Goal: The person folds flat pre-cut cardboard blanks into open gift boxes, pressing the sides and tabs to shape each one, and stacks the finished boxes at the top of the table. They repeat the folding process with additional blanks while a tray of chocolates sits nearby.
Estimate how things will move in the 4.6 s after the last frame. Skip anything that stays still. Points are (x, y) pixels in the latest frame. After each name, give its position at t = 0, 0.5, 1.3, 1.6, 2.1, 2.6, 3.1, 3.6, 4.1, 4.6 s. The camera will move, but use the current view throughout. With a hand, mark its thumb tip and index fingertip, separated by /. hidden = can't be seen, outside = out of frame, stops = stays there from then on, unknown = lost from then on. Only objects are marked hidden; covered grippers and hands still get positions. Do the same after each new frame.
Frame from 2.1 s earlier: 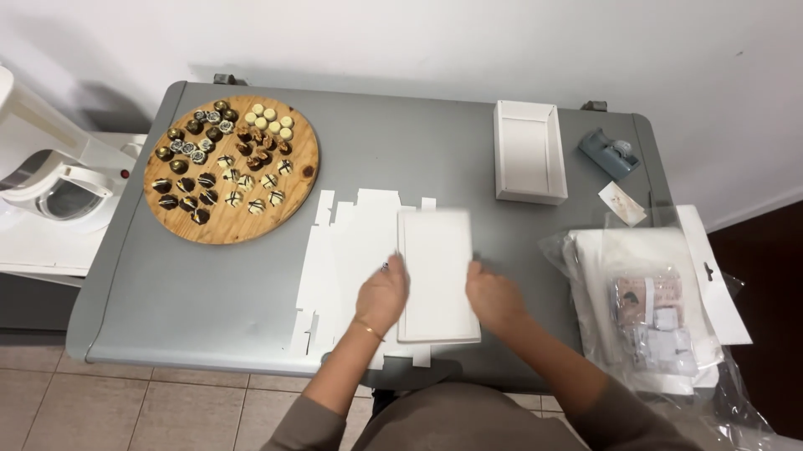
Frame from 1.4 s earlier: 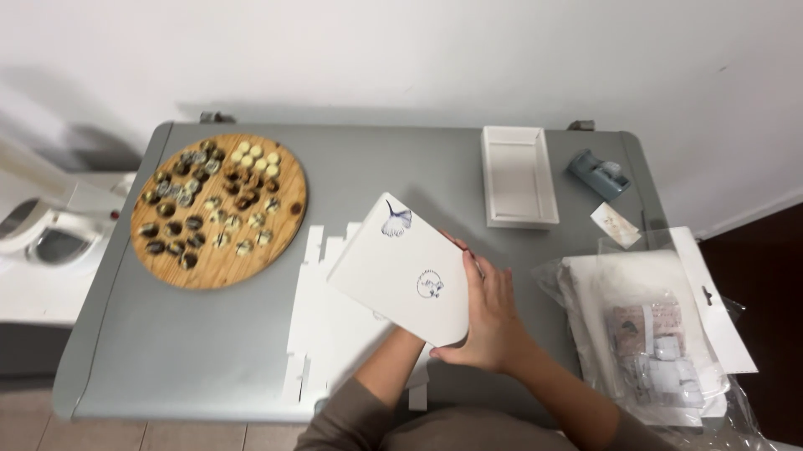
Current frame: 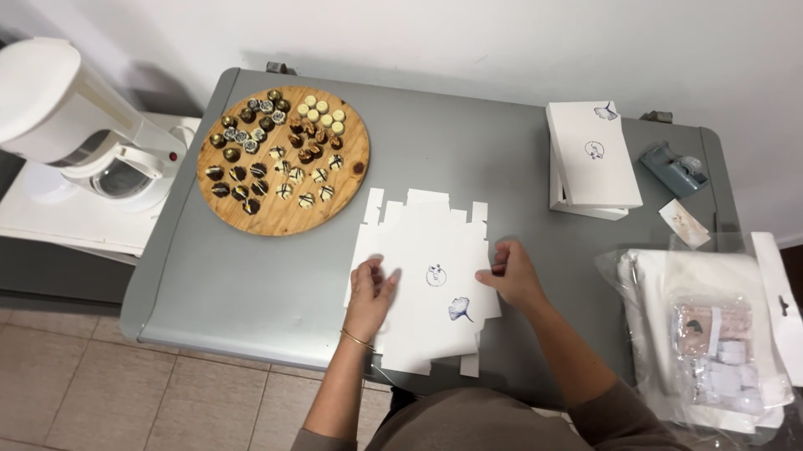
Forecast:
white cardboard lid blank with flower print: (433, 283) (567, 291) (422, 279) (420, 283) (420, 305) (424, 301) (418, 313) (418, 312) (410, 306) (417, 306)
left hand: (398, 275)/(380, 261) (370, 259)/(346, 240) (400, 243)/(398, 226) (394, 258)/(401, 238) (409, 300)/(416, 265) (414, 263)/(420, 252) (405, 290)/(417, 259) (406, 282)/(420, 269) (414, 260)/(404, 255) (390, 248)/(374, 213)
right hand: (478, 273)/(497, 250) (620, 276)/(617, 267) (431, 315)/(426, 310) (440, 264)/(448, 234) (421, 307)/(427, 269) (445, 267)/(442, 257) (451, 296)/(441, 269) (440, 280)/(433, 270) (441, 266)/(453, 254) (450, 270)/(494, 233)

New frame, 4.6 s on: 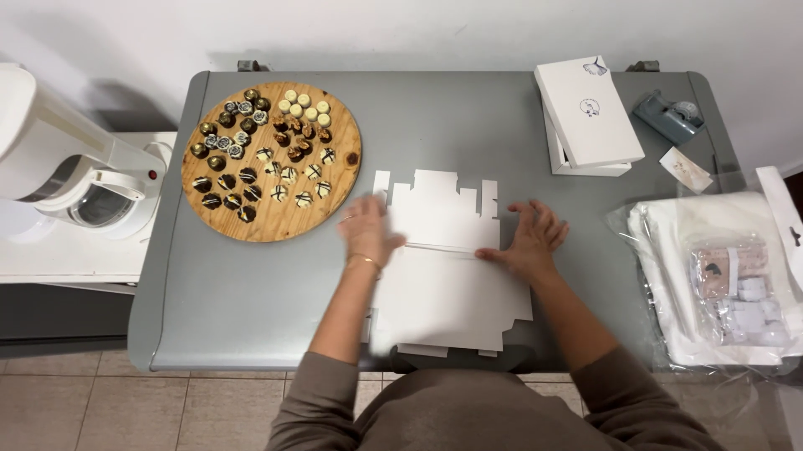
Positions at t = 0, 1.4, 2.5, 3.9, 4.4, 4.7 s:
white cardboard lid blank with flower print: (449, 298) (454, 300) (451, 314) (449, 329) stops
left hand: (409, 243)/(386, 210) (428, 275)/(428, 248) (436, 273)/(442, 261) (437, 295)/(440, 286) (422, 280)/(416, 278) (424, 280)/(404, 253)
right hand: (474, 256)/(512, 210) (470, 278)/(462, 256) (463, 280)/(459, 267) (459, 294)/(456, 287) (468, 284)/(474, 275) (478, 282)/(517, 242)

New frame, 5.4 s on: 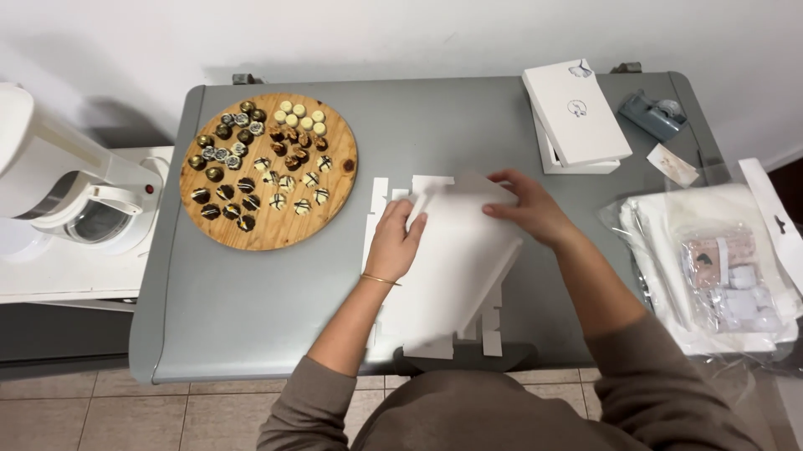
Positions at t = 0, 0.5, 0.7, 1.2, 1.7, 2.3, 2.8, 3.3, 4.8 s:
white cardboard lid blank with flower print: (449, 263) (456, 280) (458, 294) (463, 304) (460, 301) (459, 296) (451, 264) (422, 222) (449, 303)
left hand: (428, 218)/(419, 213) (424, 233)/(426, 209) (428, 239)/(429, 237) (440, 265)/(437, 235) (433, 238)/(434, 231) (429, 224)/(429, 225) (436, 199)/(437, 182) (353, 247)/(339, 243) (423, 253)/(430, 241)
right hand: (484, 210)/(487, 182) (455, 233)/(445, 213) (461, 239)/(451, 234) (464, 245)/(452, 239) (463, 236)/(453, 226) (462, 229)/(461, 227) (495, 196)/(506, 171) (481, 197)/(483, 182) (456, 250)/(444, 243)

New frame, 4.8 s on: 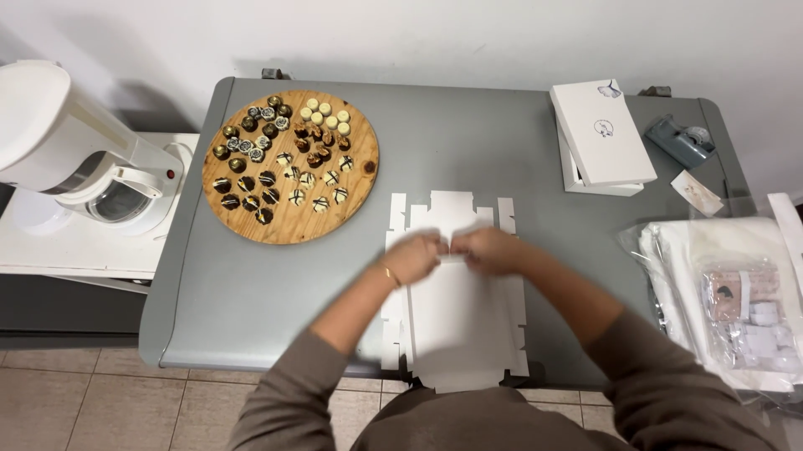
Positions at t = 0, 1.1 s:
left hand: (436, 266)/(444, 254) (427, 252)/(431, 253)

